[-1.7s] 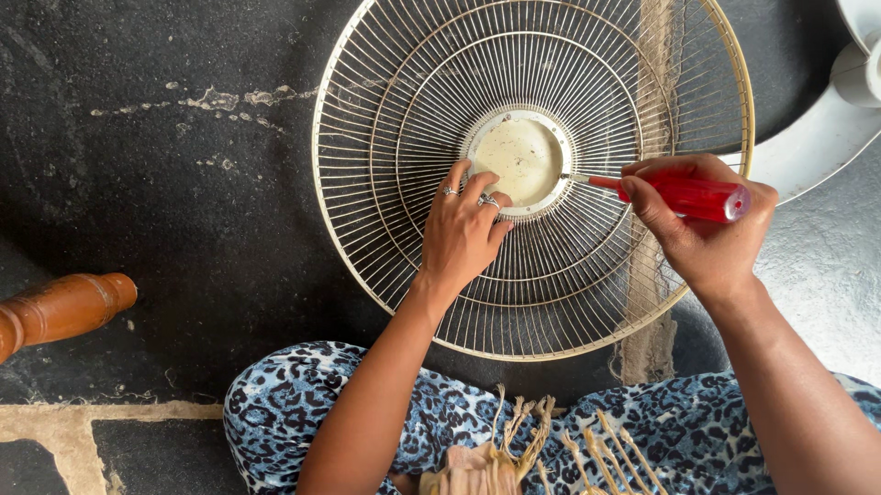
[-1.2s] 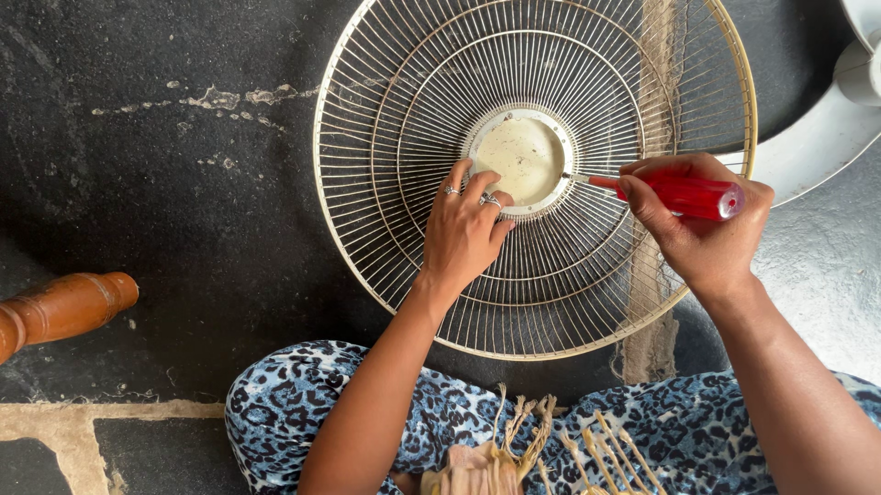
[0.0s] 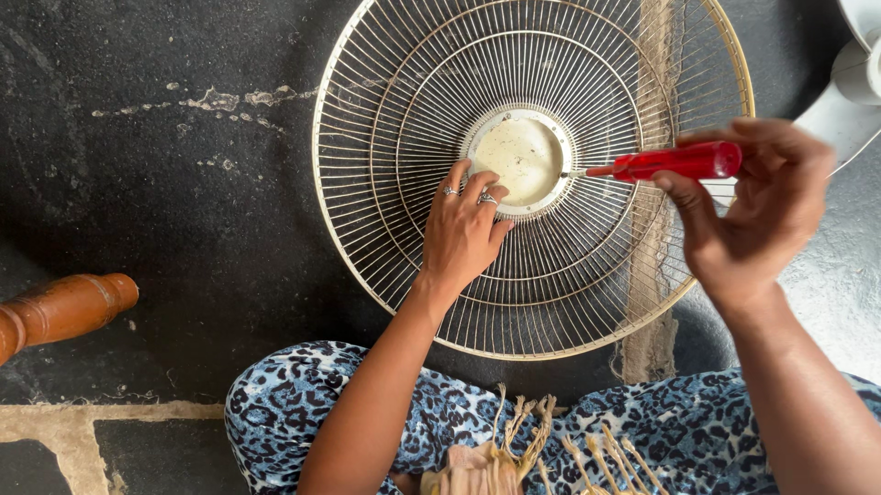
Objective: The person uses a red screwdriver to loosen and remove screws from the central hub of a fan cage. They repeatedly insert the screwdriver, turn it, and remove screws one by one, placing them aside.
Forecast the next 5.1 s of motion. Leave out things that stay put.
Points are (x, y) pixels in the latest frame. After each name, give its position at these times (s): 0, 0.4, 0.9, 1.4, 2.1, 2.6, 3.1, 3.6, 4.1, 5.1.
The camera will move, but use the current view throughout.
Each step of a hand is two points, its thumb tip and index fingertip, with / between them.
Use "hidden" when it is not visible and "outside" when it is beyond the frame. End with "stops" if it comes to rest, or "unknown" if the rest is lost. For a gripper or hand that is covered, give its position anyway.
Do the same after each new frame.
red screwdriver handle: (680, 162) (674, 176) (646, 211) (653, 204) hidden hidden hidden hidden (611, 166) (594, 174)
left hand: (509, 225)/(498, 194) (510, 224)/(499, 193) (509, 224)/(498, 194) (508, 223)/(496, 193) (708, 113)/(676, 80) (739, 104)/(676, 78) (737, 140)/(779, 114) (683, 139)/(676, 96) (648, 186)/(632, 154) (647, 185)/(626, 124)
right hand: (670, 171)/(728, 136) (674, 165)/(677, 159) (652, 234)/(632, 210) (619, 191)/(654, 188) (629, 189)/(610, 162) (609, 160)/(625, 172) (653, 193)/(633, 173) (591, 177)/(617, 143) (617, 176)/(624, 158) (584, 181)/(609, 162)

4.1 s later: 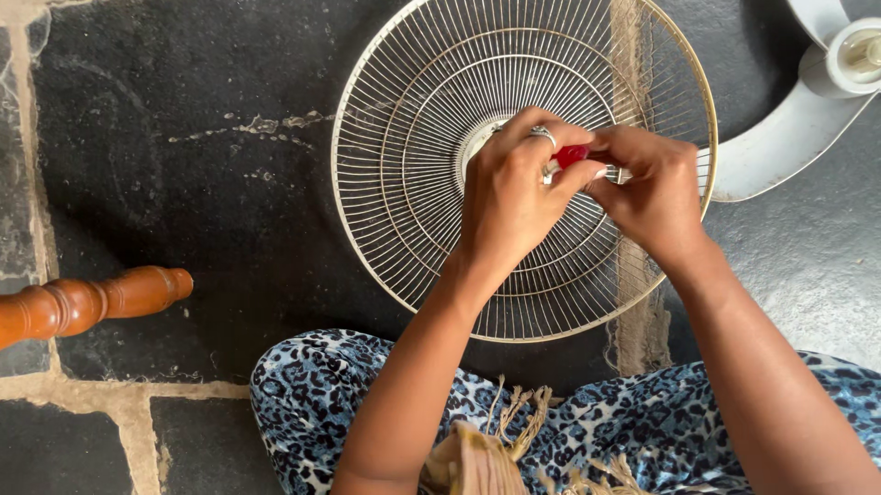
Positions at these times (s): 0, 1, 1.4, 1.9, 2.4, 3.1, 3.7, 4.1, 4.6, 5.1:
red screwdriver handle: (571, 157) (553, 163) (609, 149) (600, 140) (596, 138) (590, 142) (584, 146) (597, 134) (590, 136) (583, 138)
left hand: (599, 169)/(583, 144) (594, 167)/(563, 116) (585, 149)/(628, 134) (606, 161)/(641, 135) (618, 168)/(633, 137) (587, 158)/(636, 130) (589, 165)/(630, 143) (603, 165)/(643, 129) (617, 172)/(634, 141) (589, 160)/(632, 137)
right hand: (583, 167)/(585, 150) (554, 173)/(570, 153) (585, 166)/(605, 148) (585, 156)/(608, 145) (583, 156)/(597, 147) (580, 184)/(581, 166) (576, 171)/(589, 152) (597, 169)/(588, 143) (588, 161)/(601, 148) (580, 179)/(587, 139)

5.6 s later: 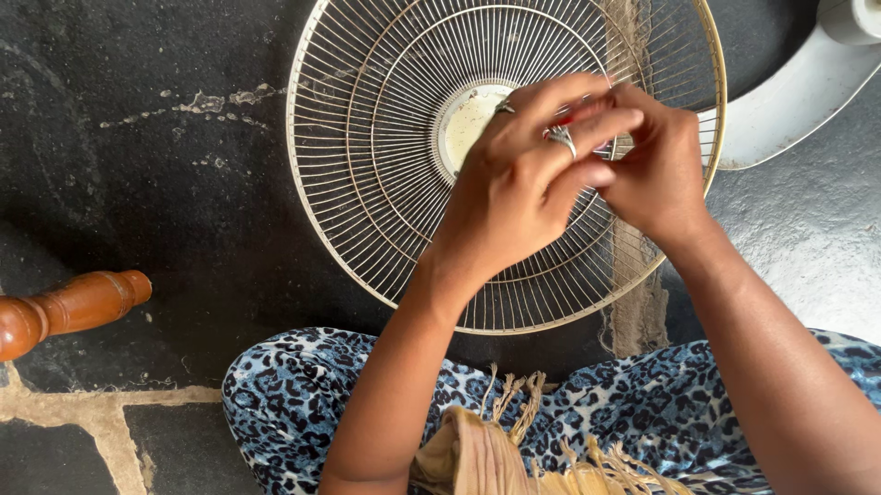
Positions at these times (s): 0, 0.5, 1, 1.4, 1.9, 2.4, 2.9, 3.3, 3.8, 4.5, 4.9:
red screwdriver handle: (573, 121) (565, 124) (563, 145) (623, 112) (630, 117) (616, 123) (616, 123) (597, 130) (590, 123) (579, 112) (581, 125)
left hand: (591, 160)/(623, 128) (590, 152)/(619, 121) (576, 151)/(600, 116) (516, 156)/(513, 131) (536, 196)/(522, 156) (535, 192)/(526, 159) (534, 193)/(525, 161) (517, 146)/(516, 118) (638, 130)/(624, 108) (592, 108)/(605, 89) (592, 130)/(613, 108)
right hand: (571, 145)/(575, 117) (564, 168)/(574, 123) (555, 172)/(566, 127) (557, 149)/(578, 114) (562, 151)/(580, 120) (553, 155)/(573, 119) (555, 155)/(577, 116) (546, 152)/(563, 123) (568, 159)/(570, 146) (567, 146)/(573, 110) (568, 143)/(575, 123)

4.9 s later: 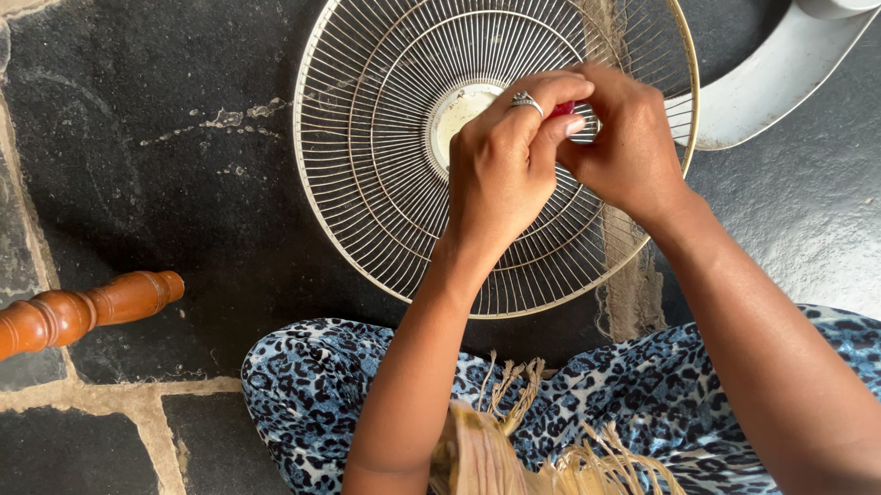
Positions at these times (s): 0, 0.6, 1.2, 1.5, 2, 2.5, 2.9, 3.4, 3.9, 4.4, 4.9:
red screwdriver handle: (562, 109) (659, 44) (601, 88) (597, 87) (612, 94) (492, 171) (406, 226) (441, 248) (476, 270) (512, 293) (524, 271)
red-sleeved metal screwdriver shaft: hidden (539, 127) (538, 181) (544, 189) (535, 213) hidden hidden hidden hidden (529, 286) (530, 185)
left hand: (569, 112)/(586, 89) (505, 159)/(498, 130) (496, 238)/(497, 208) (495, 240)/(504, 214) (518, 234)/(519, 207) (505, 203)/(498, 164) (428, 229)/(421, 208) (509, 252)/(500, 227) (530, 276)/(510, 278) (527, 311)/(507, 308) (544, 255)/(546, 261)
right hand: (554, 127)/(557, 107) (619, 65)/(633, 46) (615, 74)/(578, 81) (614, 71)/(574, 77) (601, 125)/(585, 81) (503, 182)/(502, 174) (453, 264)/(453, 243) (528, 239)/(508, 238) (540, 248)/(530, 263) (567, 278)/(545, 271) (534, 205)/(520, 189)

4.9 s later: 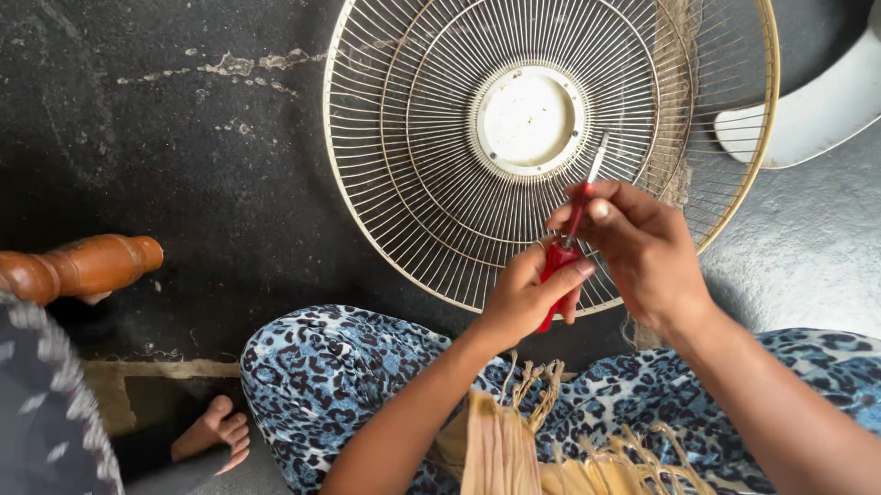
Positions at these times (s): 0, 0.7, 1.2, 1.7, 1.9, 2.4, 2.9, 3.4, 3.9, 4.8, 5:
red screwdriver handle: (557, 281) (586, 256) (565, 258) (592, 243) (608, 250) (532, 222) (528, 226) (499, 214) (501, 226) (521, 229) (542, 250)
red-sleeved metal screwdriver shaft: (586, 190) (624, 165) (594, 178) (619, 145) (636, 146) (836, 113) (631, 213) (594, 204) (589, 205) (647, 172) (751, 202)
left hand: (585, 266)/(581, 272) (620, 249)/(605, 266) (599, 252)/(590, 266) (613, 239)/(606, 259) (627, 253)/(621, 269) (549, 218)/(549, 220) (558, 233)/(554, 212) (531, 212)/(532, 210) (530, 216)/(530, 214) (564, 229)/(559, 220) (584, 249)/(561, 233)
right hand: (591, 212)/(571, 192) (622, 168)/(609, 150) (608, 182)/(584, 171) (622, 155)/(604, 165) (638, 155)/(617, 159) (855, 122)/(823, 124) (632, 224)/(621, 201) (640, 207)/(636, 195) (632, 198)/(634, 187) (622, 184)/(618, 172) (717, 211)/(715, 204)

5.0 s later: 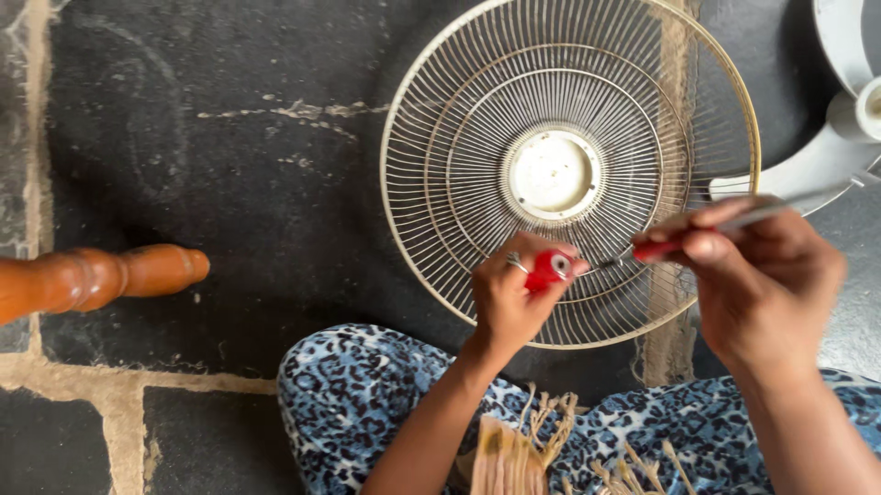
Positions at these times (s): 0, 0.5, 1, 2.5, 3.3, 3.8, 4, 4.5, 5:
red screwdriver handle: (546, 271) (529, 395) (496, 366) (465, 288) (467, 269) (474, 269) (468, 274) (474, 266) (464, 264)
red-sleeved metal screwdriver shaft: (716, 228) (793, 477) outside (519, 252) (521, 179) (507, 187) (515, 180) (525, 170) (504, 178)
left hand: (583, 270)/(563, 256) (605, 388)/(571, 367) (546, 356)/(521, 344) (486, 283)/(486, 274) (484, 267)/(504, 265) (486, 272)/(510, 267) (483, 274)/(500, 273) (486, 272)/(502, 276) (474, 271)/(486, 280)
right hand: (690, 236)/(688, 230) (816, 481)/(821, 435) (554, 480)/(577, 490) (543, 223)/(545, 210) (489, 249)/(480, 242) (476, 261)/(466, 249) (478, 254)/(468, 240) (492, 237)/(485, 221) (477, 243)/(468, 231)

